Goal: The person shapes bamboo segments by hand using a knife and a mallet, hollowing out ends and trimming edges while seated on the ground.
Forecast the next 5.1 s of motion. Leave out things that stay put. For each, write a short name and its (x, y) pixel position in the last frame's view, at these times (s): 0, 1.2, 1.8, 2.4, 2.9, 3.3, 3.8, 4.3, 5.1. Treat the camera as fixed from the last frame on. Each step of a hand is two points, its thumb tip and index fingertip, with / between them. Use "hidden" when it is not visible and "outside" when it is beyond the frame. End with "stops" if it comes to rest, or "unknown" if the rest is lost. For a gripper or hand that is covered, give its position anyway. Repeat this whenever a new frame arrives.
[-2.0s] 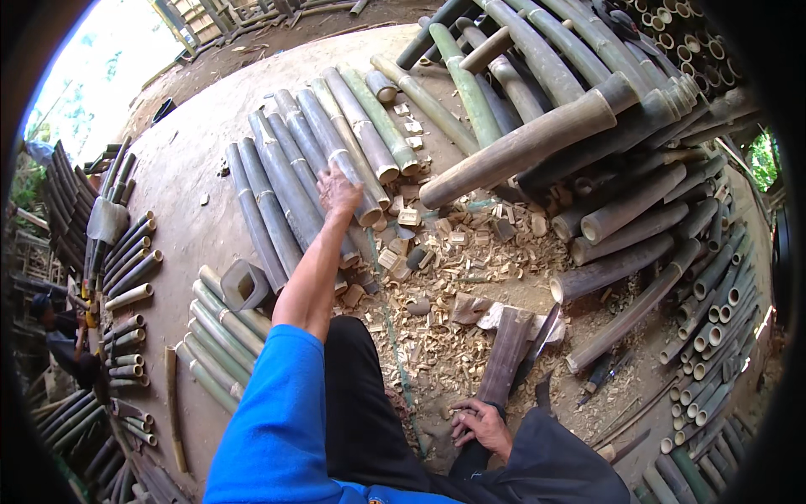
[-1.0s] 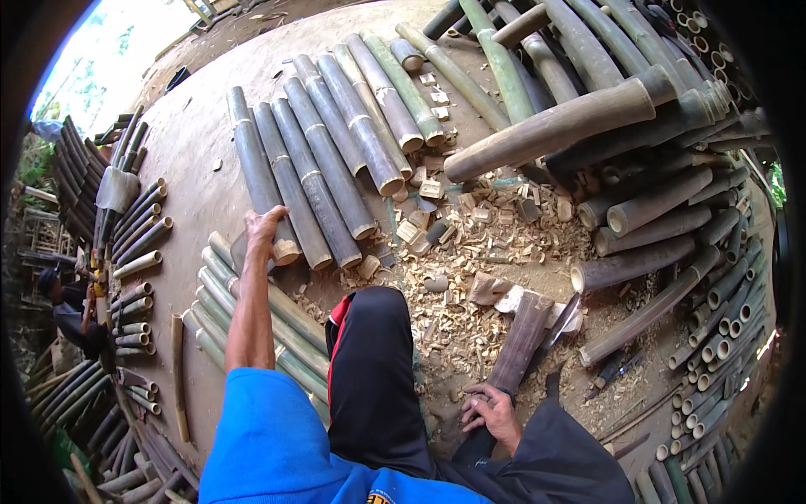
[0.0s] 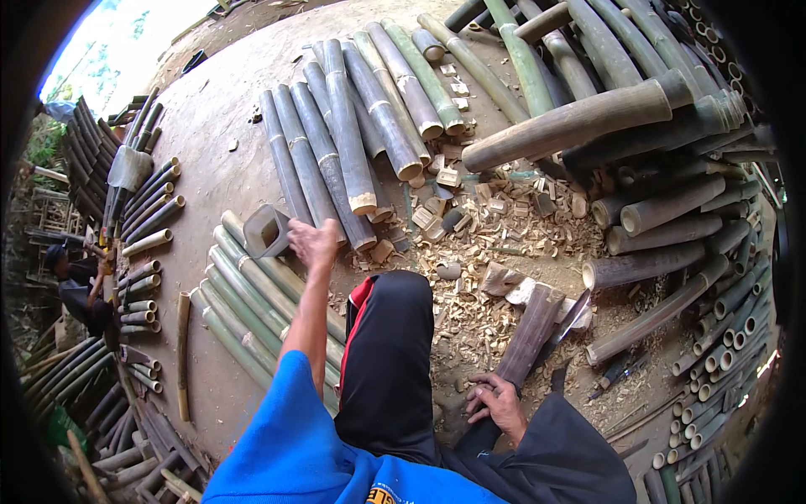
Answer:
dark purple-grey bamboo segment: (304, 161) (278, 105) (544, 206) (506, 254) (499, 244) (493, 253) (496, 260) (518, 217) (671, 346)
left hand: (329, 223)/(295, 221) (279, 164)/(338, 137) (508, 253)/(499, 240) (481, 210)/(473, 212) (483, 240)/(475, 221) (481, 243)/(469, 229) (488, 255)/(480, 235) (500, 265)/(517, 226) (469, 275)/(478, 242)
right hand: (477, 389)/(471, 381) (475, 381)/(466, 374) (511, 375)/(488, 344) (462, 386)/(466, 346) (444, 382)/(463, 347) (448, 379)/(455, 349) (446, 388)/(451, 347) (468, 384)/(494, 346) (613, 365)/(615, 368)

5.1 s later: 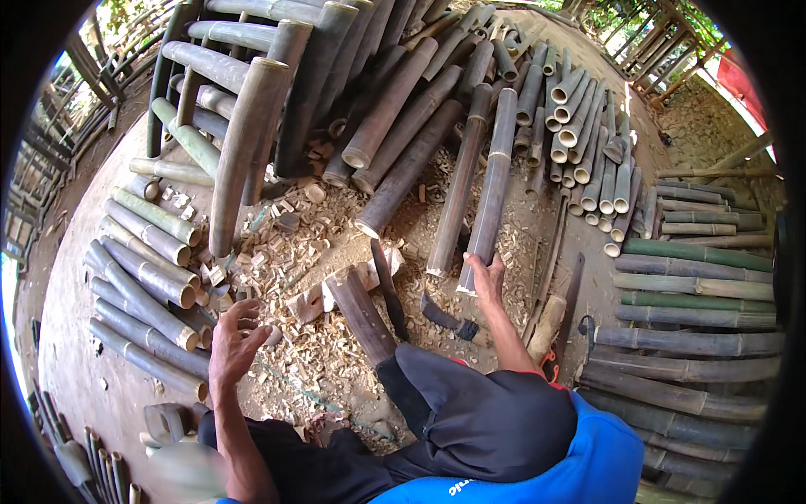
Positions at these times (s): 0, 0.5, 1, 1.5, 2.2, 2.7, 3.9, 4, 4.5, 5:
dark purple-grey bamboo segment: (494, 189) (494, 155) (164, 298) (157, 390) (158, 379) (147, 375) (170, 369) stops
brown bamboo segment with a pale node ring: (461, 179) (461, 179) (456, 168) (460, 177) (474, 181) (481, 175) (456, 144) (429, 186) (290, 246) (235, 314)
left hand: (268, 330)/(255, 302) (280, 317)/(263, 293) (220, 306)/(203, 307) (178, 381)/(173, 398) (179, 375)/(179, 386) (170, 365)/(174, 373) (169, 271)/(101, 253) (228, 220)/(183, 158) (286, 322)/(261, 289) (237, 321)/(255, 296)
right hand: (468, 255)/(477, 252) (466, 257)/(482, 241) (432, 238)/(440, 215) (431, 231)/(463, 218) (451, 242)/(461, 236) (457, 226)/(469, 225) (463, 264)/(471, 220) (478, 271)/(475, 222) (436, 254)/(444, 254) (397, 303)/(407, 283)

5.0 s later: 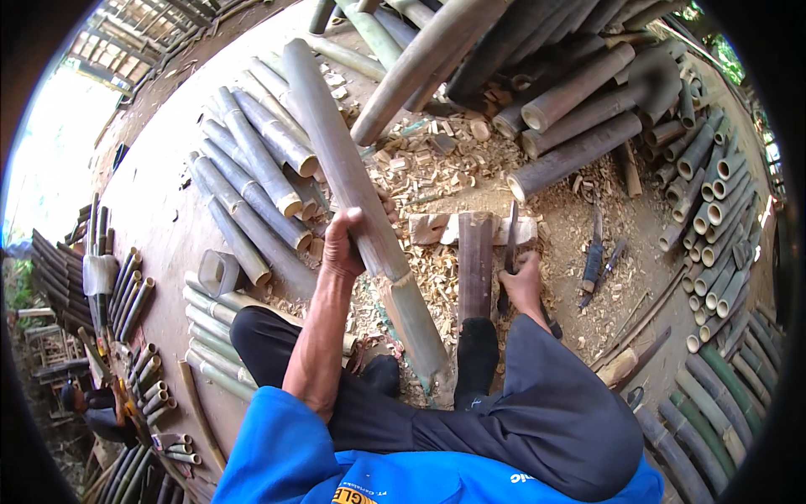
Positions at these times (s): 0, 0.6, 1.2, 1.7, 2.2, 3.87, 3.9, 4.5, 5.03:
brown bamboo segment with a pale node ring: (359, 202) (390, 158) (609, 285) (593, 260) (602, 266) (600, 217) stops
long knife with a dark handle: (510, 252) (533, 265) (522, 226) (515, 228) hidden (456, 195) (455, 192) (389, 215) (426, 168)
dark brown bamboo segment with a notched end: (475, 268) (475, 268) (475, 268) (475, 268) (475, 268) (478, 288) (478, 286) (470, 281) (470, 281)
left hand: (358, 210)/(384, 195) (427, 170)/(419, 152) (623, 284)/(625, 246) (608, 251)/(608, 216) (610, 256)/(615, 219) (448, 234)/(447, 225) (449, 234)/(448, 226) (396, 233)/(400, 226) (413, 196)/(409, 198)
right hand: (503, 272)/(521, 259) (517, 290)/(510, 287) (517, 283)/(521, 270) (517, 277)/(524, 269) (533, 272)/(542, 270) (467, 281)/(509, 260) (468, 280)/(512, 259) (508, 249)/(522, 230) (528, 257)/(544, 227)

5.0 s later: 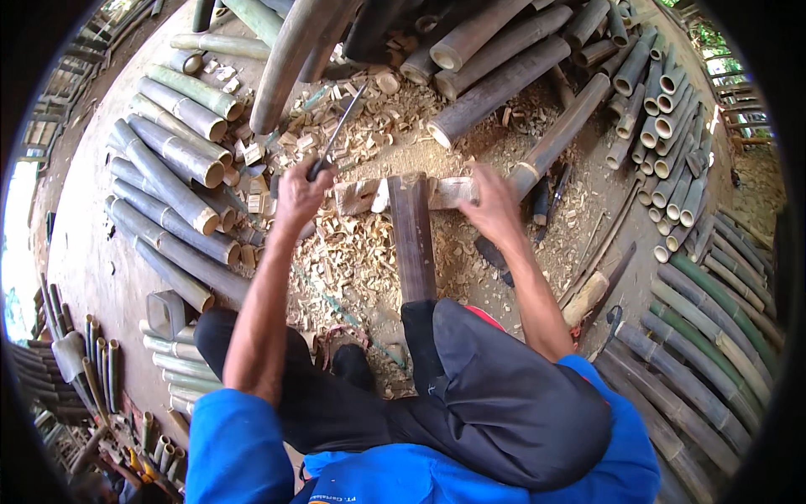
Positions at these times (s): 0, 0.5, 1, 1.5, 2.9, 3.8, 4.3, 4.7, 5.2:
long knife with a dark handle: (335, 136) (364, 165) (374, 174) (373, 180) (380, 183) (376, 188) (405, 174) (370, 211) (381, 238)
frayed bamboo mallet: (584, 301) (577, 308) (592, 306) (629, 123) (709, 109) (568, 117) (562, 163) (552, 178) (525, 188)
left hand: (328, 171)/(325, 173) (345, 176)/(317, 186) (354, 180)/(332, 185) (348, 190)/(331, 189) (357, 190)/(332, 194) (353, 206)/(329, 208) (357, 185)/(342, 182) (335, 239)/(322, 226) (345, 257)/(337, 240)
right hand: (469, 202)/(479, 168) (547, 322)/(575, 329) (584, 311)/(577, 306) (608, 193)/(616, 137) (655, 137)/(649, 97) (556, 213)/(536, 158) (549, 226)/(541, 204) (540, 226)/(535, 220) (517, 240)/(518, 224)

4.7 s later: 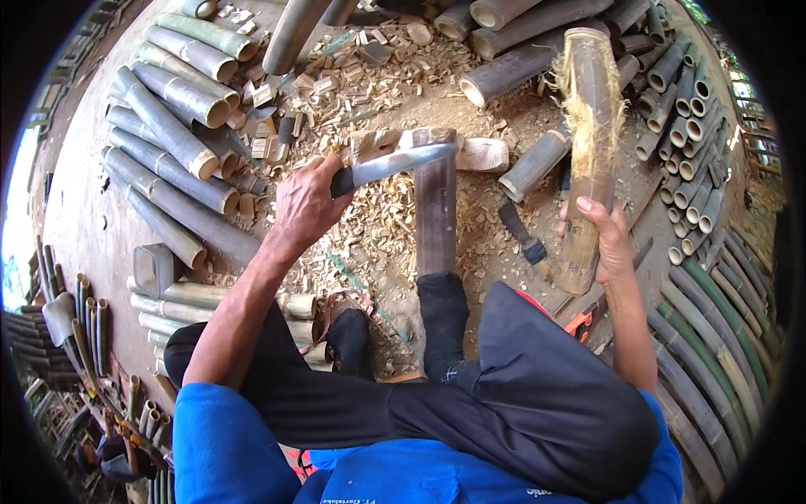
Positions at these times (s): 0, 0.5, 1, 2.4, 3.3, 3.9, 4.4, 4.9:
long knife with a dark handle: (392, 164) (401, 195) (401, 195) (402, 179) (396, 176) (390, 176) (404, 170) (408, 135)
frayed bamboo mallet: (592, 154) (563, 160) (519, 147) (478, 302) (473, 183) (464, 184) (588, 67) (551, 90)
left hand: (350, 191)/(336, 176) (359, 213)/(352, 193) (355, 206)/(349, 196) (349, 188)/(347, 185) (348, 177)/(350, 172) (348, 178)/(347, 172) (373, 190)/(360, 184) (382, 147)/(353, 154)
right hand: (583, 200)/(573, 194) (557, 211)/(554, 196) (535, 230)/(546, 183) (513, 213)/(504, 209) (527, 176)/(518, 164) (529, 169)/(522, 157) (574, 158)/(585, 113) (556, 186)/(555, 138)

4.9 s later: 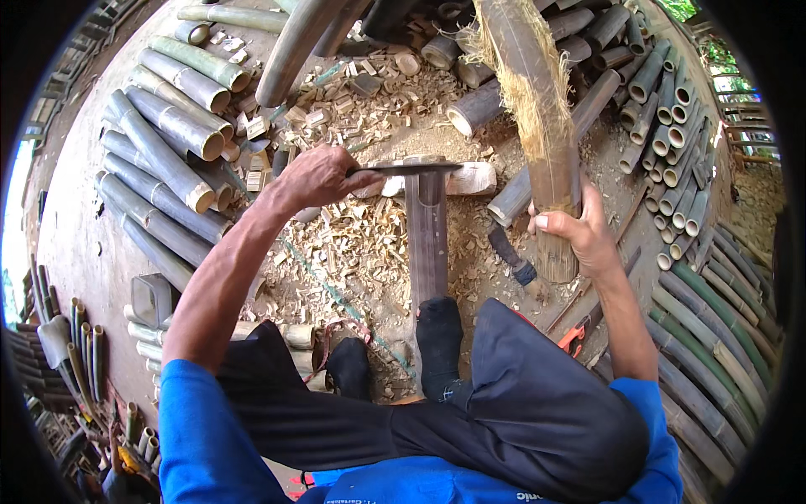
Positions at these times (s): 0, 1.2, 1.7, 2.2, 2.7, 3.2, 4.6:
long knife with a dark handle: (401, 168) (398, 162) (390, 166) (393, 167) (403, 166) (413, 169) (411, 183)
frayed bamboo mallet: (538, 120) (519, 122) (548, 92) (647, 62) (652, 65) (609, 79) (552, 165)
left hand: (376, 180)/(347, 187) (373, 171)/(346, 175) (366, 175)/(336, 180) (371, 177)/(337, 179) (371, 177)/(339, 178) (383, 179)/(350, 179) (362, 189)/(353, 179)
right hand: (544, 215)/(542, 166) (538, 223)/(549, 154) (539, 200)/(552, 119) (574, 142)/(606, 69) (533, 157)/(551, 95) (511, 210)/(533, 158) (549, 212)/(538, 200)

